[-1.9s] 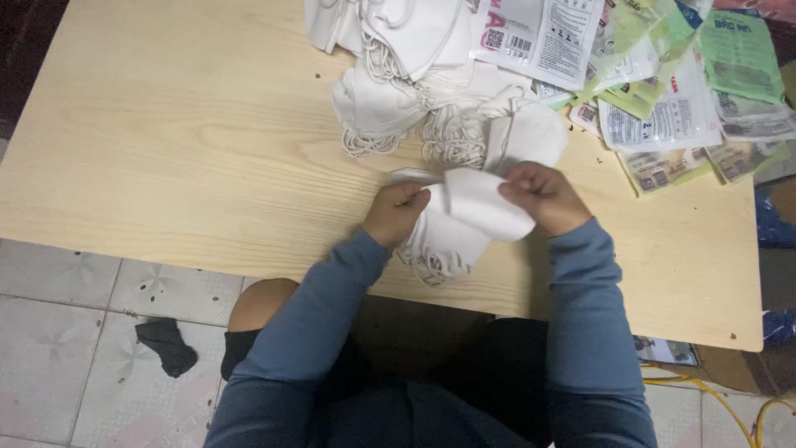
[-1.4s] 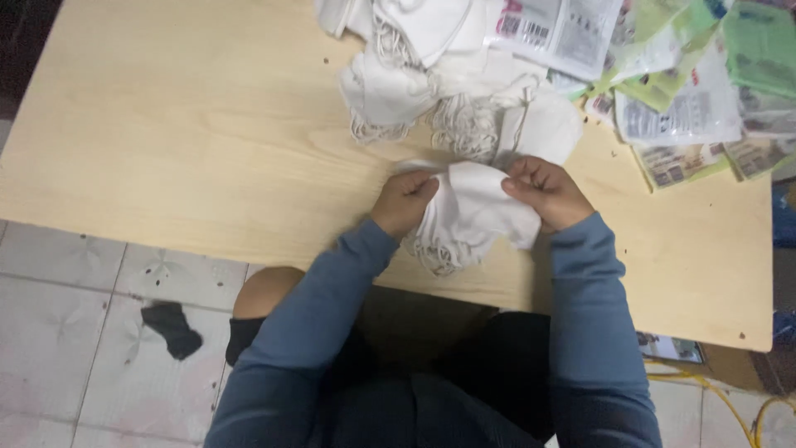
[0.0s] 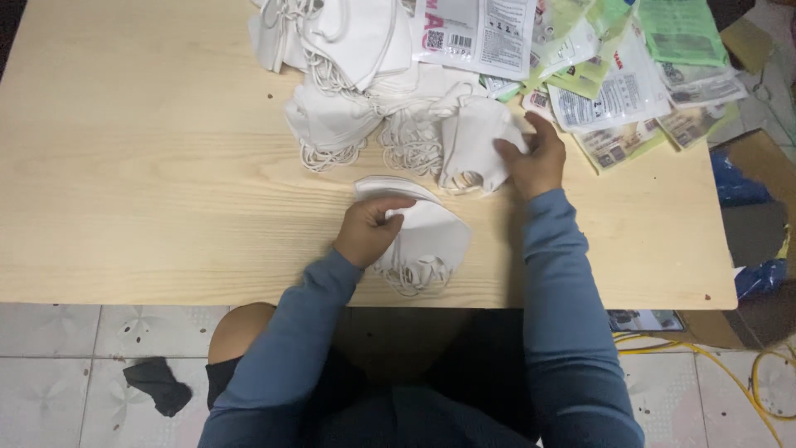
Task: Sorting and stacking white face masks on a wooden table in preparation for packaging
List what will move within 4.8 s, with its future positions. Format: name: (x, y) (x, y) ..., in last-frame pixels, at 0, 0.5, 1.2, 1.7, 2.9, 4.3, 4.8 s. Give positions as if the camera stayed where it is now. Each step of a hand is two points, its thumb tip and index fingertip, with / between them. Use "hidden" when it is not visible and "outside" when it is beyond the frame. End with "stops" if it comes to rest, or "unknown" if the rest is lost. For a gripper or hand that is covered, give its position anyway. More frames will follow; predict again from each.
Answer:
stack of white face masks: (425, 241) (417, 242) (425, 237) (423, 226) (417, 219) (427, 239) (410, 237)
white face mask: (483, 143) (473, 191) (430, 234) hidden hidden hidden hidden
white face mask: hidden hidden (483, 140) (480, 142) (422, 206) hidden hidden
white face mask: hidden hidden hidden hidden (481, 129) (491, 161) (454, 223)
left hand: (399, 216)/(412, 199) (406, 202)/(411, 199) (401, 205)/(404, 204) (398, 198)/(408, 190) (379, 185)/(393, 183) (398, 210)/(402, 218) (397, 195)/(406, 199)
right hand: (500, 142)/(531, 114) (498, 177)/(502, 145) (500, 149)/(506, 136) (478, 144)/(506, 108) (480, 150)/(473, 149) (510, 136)/(524, 126) (462, 194)/(468, 182)

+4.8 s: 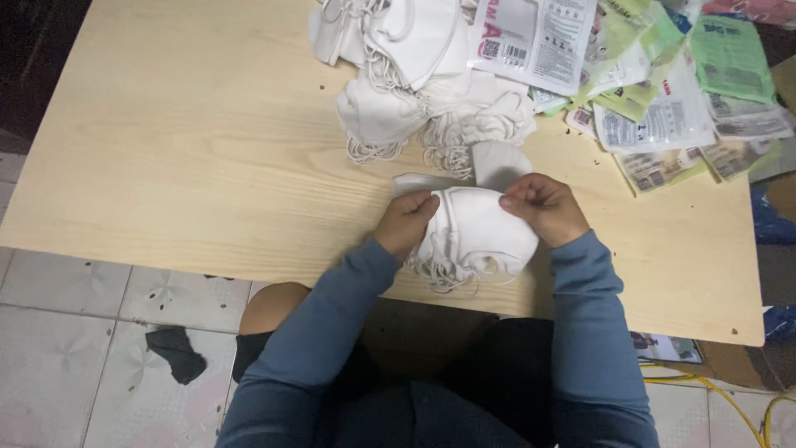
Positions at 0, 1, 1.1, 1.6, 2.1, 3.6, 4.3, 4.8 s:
stack of white face masks: (443, 236) (453, 240) (462, 237) (463, 232) (451, 225) (426, 191) (446, 212) (436, 221)
white face mask: (489, 228) (486, 228) (472, 230) (470, 222) hidden hidden hidden hidden
white face mask: (500, 163) (500, 163) (500, 163) (490, 165) (511, 194) hidden hidden hidden
white face mask: hidden hidden hidden hidden hidden (499, 155) (544, 174) (467, 222)
left hand: (436, 194)/(443, 199) (440, 200)/(448, 195) (446, 198)/(448, 203) (443, 192)/(451, 182) (420, 179)/(434, 186) (402, 168)/(407, 155) (424, 183)/(435, 175) (426, 181)/(436, 192)
right hand: (502, 200)/(508, 189) (498, 201)/(502, 197) (488, 205)/(492, 198) (488, 172)/(517, 130) (526, 168)/(529, 163) (489, 164)/(521, 122) (562, 156)/(571, 147) (478, 195)/(487, 185)

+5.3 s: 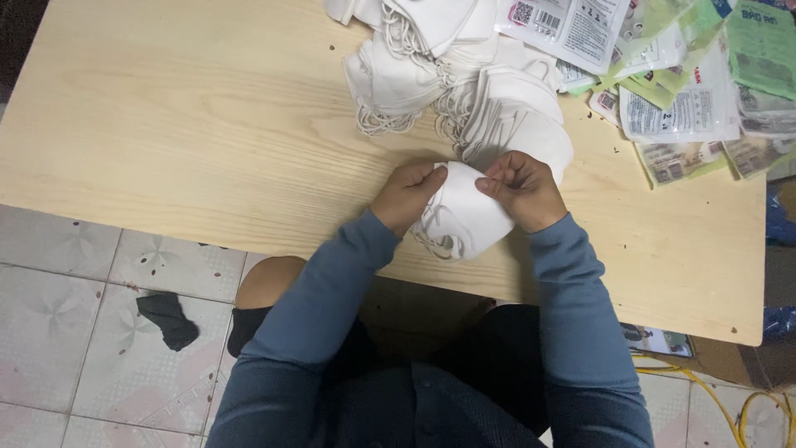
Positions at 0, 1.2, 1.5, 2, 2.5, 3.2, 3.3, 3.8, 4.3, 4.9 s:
white face mask: hidden (527, 156) (527, 155) (532, 159) (483, 206) (470, 203) hidden hidden hidden hidden
white face mask: hidden hidden hidden hidden hidden (529, 152) (529, 152) (550, 164) (469, 198) (466, 197)
left hand: (449, 165)/(456, 181) (446, 168)/(455, 166) (444, 164)/(452, 156) (439, 161)/(445, 155) (451, 166)/(460, 169) (450, 171)/(455, 177) (451, 170)/(455, 176) (441, 162)/(446, 165) (449, 162)/(453, 163) (453, 172)/(449, 159)
right hand: (479, 181)/(491, 173) (527, 157)/(561, 125) (541, 149)/(566, 122) (550, 145)/(567, 142) (474, 187)/(487, 181) (531, 157)/(574, 122) (530, 159)/(567, 130) (584, 143)/(594, 142) (481, 180)/(488, 178) (528, 165)/(572, 130)

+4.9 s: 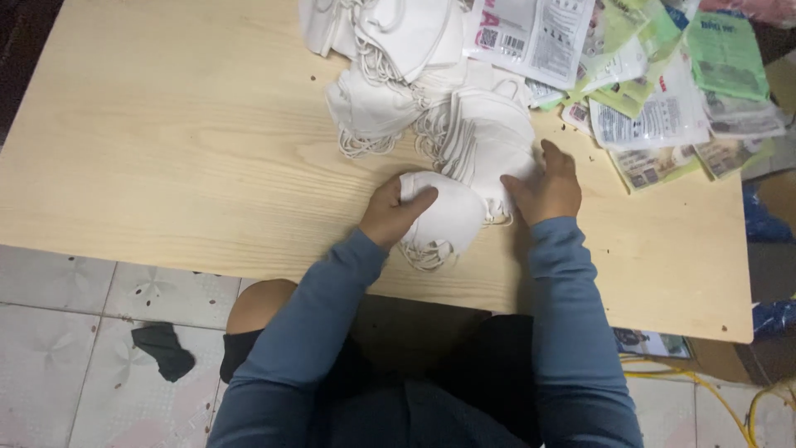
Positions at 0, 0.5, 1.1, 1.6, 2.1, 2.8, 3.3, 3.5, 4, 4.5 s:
white face mask: (506, 162) (511, 182) (456, 216) hidden hidden hidden hidden hidden hidden hidden
white face mask: hidden hidden (501, 153) (496, 167) (513, 165) (457, 216) hidden hidden hidden hidden
white face mask: hidden hidden hidden hidden hidden (498, 151) (489, 167) (495, 173) (485, 199) (444, 213)
left hand: (432, 190)/(429, 177) (428, 189)/(425, 175) (432, 193)/(430, 174) (429, 197)/(426, 176) (426, 195)/(418, 172) (427, 189)/(425, 175) (414, 195)/(402, 150) (415, 192)/(434, 169) (421, 171)/(429, 183) (421, 184)/(423, 180)
right hand: (506, 178)/(545, 143) (541, 163)/(548, 158) (499, 168)/(493, 169) (502, 179)/(524, 164) (549, 153)/(566, 155) (462, 186)/(473, 183) (497, 180)/(517, 165) (520, 162)/(530, 159) (502, 172)/(509, 160) (497, 169)/(527, 140)

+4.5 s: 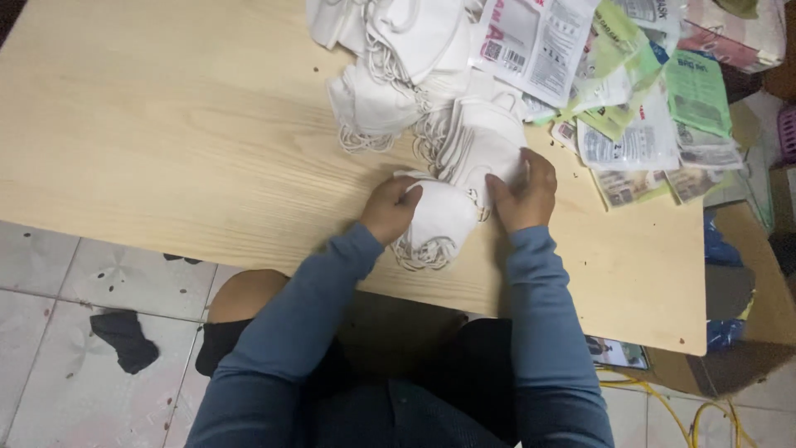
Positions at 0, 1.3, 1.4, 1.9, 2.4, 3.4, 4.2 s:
stack of white face masks: (437, 219) (442, 213) (441, 208) (433, 213) (427, 212) (434, 207) (416, 179)
white face mask: (491, 162) (448, 208) (446, 203) hidden hidden hidden hidden
white face mask: hidden hidden (490, 149) (485, 164) (502, 177) (440, 199) hidden
left hand: (420, 184)/(420, 180) (423, 171)/(434, 188) (420, 172)/(434, 183) (413, 176)/(419, 177) (409, 172)/(414, 170) (405, 168)/(414, 167) (372, 143)/(387, 143)
right hand: (493, 176)/(525, 150) (473, 181)/(475, 181) (494, 168)/(502, 166) (506, 171)/(521, 165) (534, 170)/(548, 167) (479, 183)/(481, 182) (458, 195)/(468, 188)

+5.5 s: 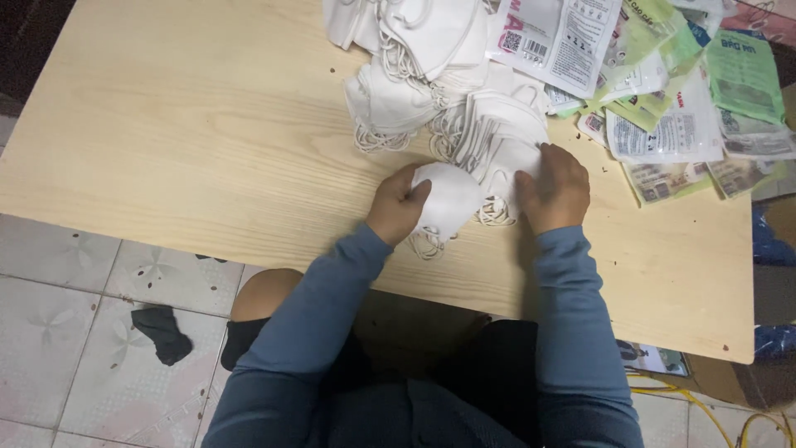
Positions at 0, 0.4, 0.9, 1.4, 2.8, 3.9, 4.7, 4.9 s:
stack of white face masks: (444, 202) (443, 203) (436, 195) (442, 215) (455, 223) (438, 209) (454, 223) (453, 222)
white face mask: (512, 171) (511, 178) (529, 185) (461, 215) (459, 220) hidden hidden hidden
white face mask: hidden hidden hidden hidden (515, 152) (492, 210) (459, 222) hidden
left hand: (432, 179)/(433, 161) (425, 177)/(432, 159) (417, 176)/(421, 157) (432, 172)/(450, 169) (449, 194)/(457, 180) (429, 174)/(437, 164) (444, 195)/(456, 178) (442, 192)/(452, 176)
right hand: (521, 174)/(544, 144) (530, 167)/(540, 158) (565, 166)/(582, 160) (480, 185)/(489, 178) (498, 174)/(506, 169) (500, 194)/(515, 177) (503, 182)/(531, 149) (503, 182)/(533, 152)

